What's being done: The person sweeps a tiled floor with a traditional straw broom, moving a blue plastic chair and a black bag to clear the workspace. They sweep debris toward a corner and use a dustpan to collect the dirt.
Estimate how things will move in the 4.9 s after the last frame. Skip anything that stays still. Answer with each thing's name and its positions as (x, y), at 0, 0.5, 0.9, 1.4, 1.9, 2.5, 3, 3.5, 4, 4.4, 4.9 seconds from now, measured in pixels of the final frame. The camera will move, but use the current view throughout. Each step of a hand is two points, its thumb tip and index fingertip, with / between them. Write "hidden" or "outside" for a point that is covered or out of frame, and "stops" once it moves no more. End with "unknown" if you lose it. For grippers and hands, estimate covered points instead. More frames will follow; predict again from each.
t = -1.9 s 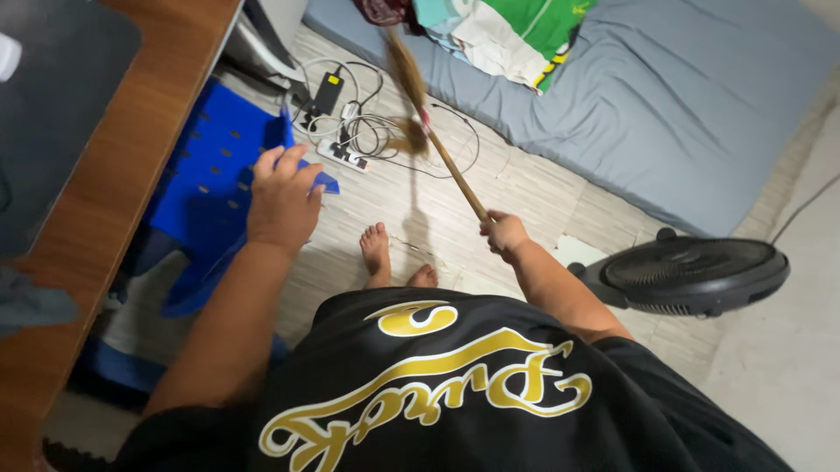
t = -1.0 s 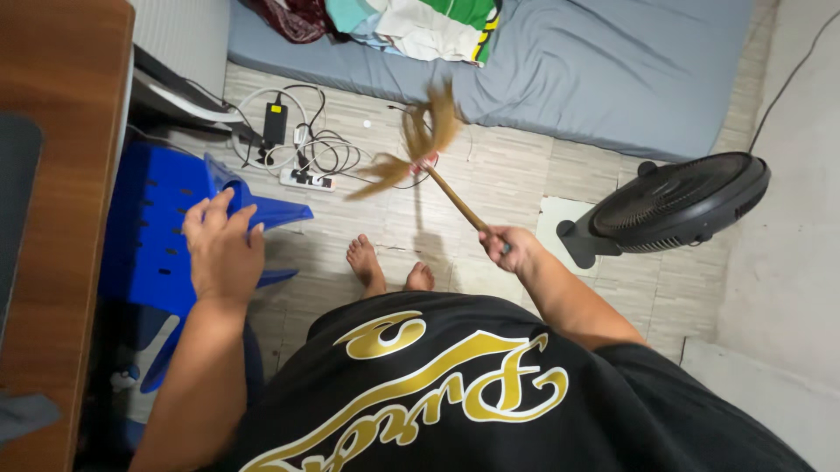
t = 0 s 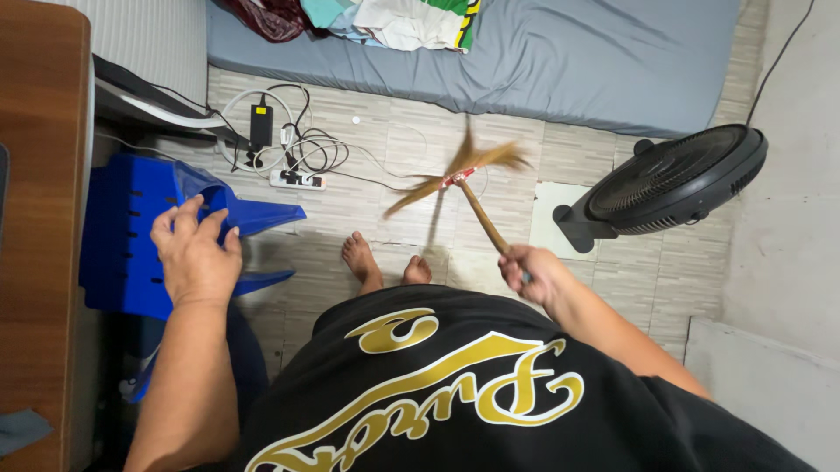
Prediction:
straw broom: (463, 186) (411, 207) (487, 231) (400, 214) (450, 274) (377, 221) (376, 201) (403, 213) (444, 220) (514, 291) (405, 239)
blue plastic chair: (147, 239) (155, 245) (143, 248) (127, 263) (117, 257) (118, 259) (129, 257) (134, 255) (148, 258) (154, 263) (144, 268)
left hand: (235, 235)/(227, 214) (236, 234)/(227, 221) (239, 237)/(229, 222) (238, 245)/(232, 225) (241, 249)/(235, 232) stops
right hand: (508, 252)/(506, 255) (477, 272)/(472, 264) (522, 318)/(523, 308) (456, 295)/(452, 299) (483, 376)/(480, 373) (410, 289)/(408, 288) (421, 309)/(414, 297) (437, 285)/(436, 291) (472, 299)/(469, 302) (512, 364)/(512, 366) (446, 309)/(441, 314)

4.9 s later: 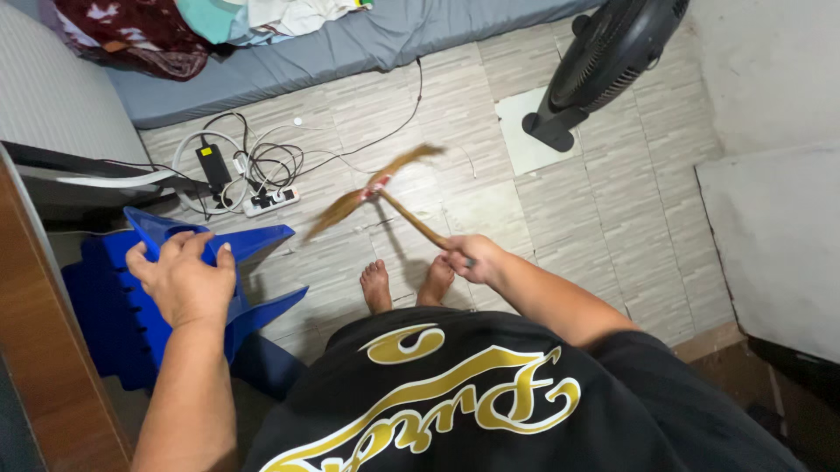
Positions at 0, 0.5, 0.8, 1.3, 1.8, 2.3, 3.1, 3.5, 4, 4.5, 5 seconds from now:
straw broom: (382, 194) (335, 165) (428, 207) (443, 136) (499, 184) (498, 194) (558, 230) (433, 176) (461, 146) (417, 152) (499, 158)
blue plastic chair: (138, 304) (133, 301) (135, 302) (139, 305) (143, 302) (147, 302) (161, 304) (157, 310) (144, 305) (135, 305) (133, 302)
right hand: (449, 242)/(446, 249) (446, 252)/(437, 239) (504, 286)/(495, 277) (515, 231)/(505, 229) (541, 239)/(534, 240) (535, 290)/(535, 283) (567, 308)/(567, 305) (500, 247)/(492, 248) (457, 218)/(457, 218) (464, 198)/(461, 201) (564, 284)/(555, 271)

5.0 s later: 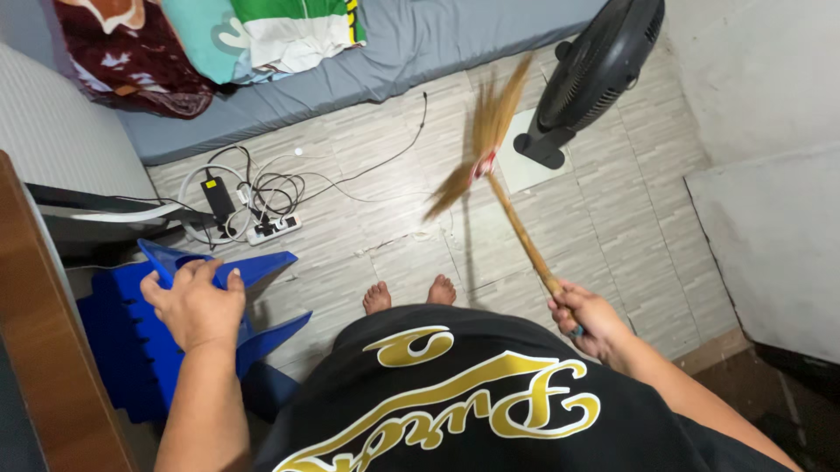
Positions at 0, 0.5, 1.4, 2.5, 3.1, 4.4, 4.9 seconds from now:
straw broom: (491, 177) (425, 264) (480, 243) (574, 243) (570, 220) (528, 296) (517, 300)
blue plastic chair: (147, 328) (145, 338) (158, 328) (315, 279) stops
left hand: (236, 275)/(220, 262) (238, 278)/(223, 267) (237, 278)/(206, 260) (453, 263)/(452, 244) (517, 223)/(519, 207) (479, 107)/(479, 103) (490, 138)/(492, 134)
right hand: (560, 295)/(552, 283) (486, 304)/(484, 310) (541, 327)/(535, 316) (605, 308)/(601, 306) (597, 309)/(596, 306) (439, 364)/(442, 362) (477, 311)/(472, 312)

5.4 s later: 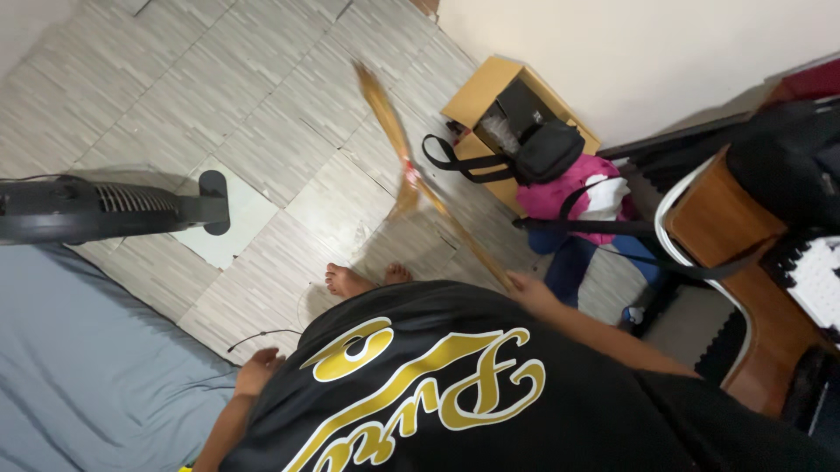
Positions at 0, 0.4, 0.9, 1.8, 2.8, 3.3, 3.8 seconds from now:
straw broom: (420, 185) (462, 232) (393, 182) (361, 169) (458, 117) (444, 95) (381, 204)
left hand: (288, 351)/(277, 343) (289, 350)/(278, 343) (290, 335)/(282, 325) (253, 331)/(246, 321) (248, 339)/(242, 330) (255, 316)/(251, 306) (243, 341)/(239, 332)
right hand: (501, 290)/(497, 269) (485, 288)/(492, 290) (479, 288)/(470, 278) (446, 262)/(446, 257) (495, 263)/(500, 246) (490, 291)/(493, 280) (459, 276)/(464, 283)

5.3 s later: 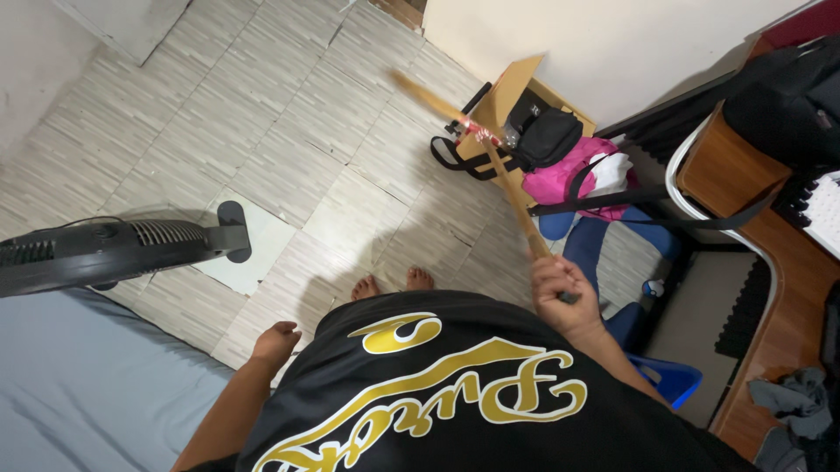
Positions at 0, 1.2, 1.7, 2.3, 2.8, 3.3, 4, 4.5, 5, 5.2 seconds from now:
straw broom: (490, 146) (355, 127) (357, 90) (414, 21) (379, 74) (301, 0) outside (367, 26) (369, 32) (369, 32)
left hand: (302, 331)/(296, 324) (270, 322)/(265, 314) (309, 274)/(308, 271) (402, 193)/(397, 193) (402, 157)/(399, 160) (367, 123)/(360, 126) (348, 119)/(342, 103) (380, 130)/(369, 121) stops
right hand: (562, 257)/(531, 248) (416, 238)/(414, 226) (430, 205)/(435, 183) (461, 128)/(465, 110) (436, 149)/(435, 132) (364, 139)/(367, 95) (372, 120)/(372, 117) (425, 115)/(442, 112) (437, 120)/(452, 117) (438, 122)/(447, 122)

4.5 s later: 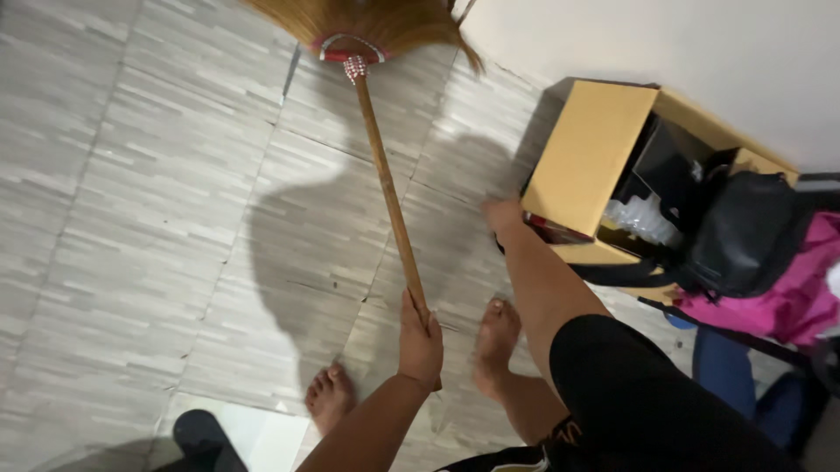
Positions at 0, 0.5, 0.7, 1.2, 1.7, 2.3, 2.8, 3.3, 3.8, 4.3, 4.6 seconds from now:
straw broom: (361, 89) (363, 91) (365, 93) (375, 131) (377, 153) (389, 135) (463, 134) (548, 228) outside (549, 402) outside
short black stick: hidden (531, 173) (513, 192) (452, 229) (671, 191) (682, 191) stops
left hand: (434, 313)/(404, 289) (426, 301)/(399, 275) (424, 305)/(398, 277) (437, 373)/(401, 338) (440, 430)/(406, 388) (462, 436)/(423, 394) outside/(487, 415) outside outside outside outside
right hand: (484, 204)/(509, 187) (493, 187)/(516, 176) (496, 193)/(510, 187) (472, 292)/(467, 284) (676, 247)/(677, 237) (547, 357)/(550, 319) outside/(521, 452) (579, 447)/(560, 413) outside outside outside

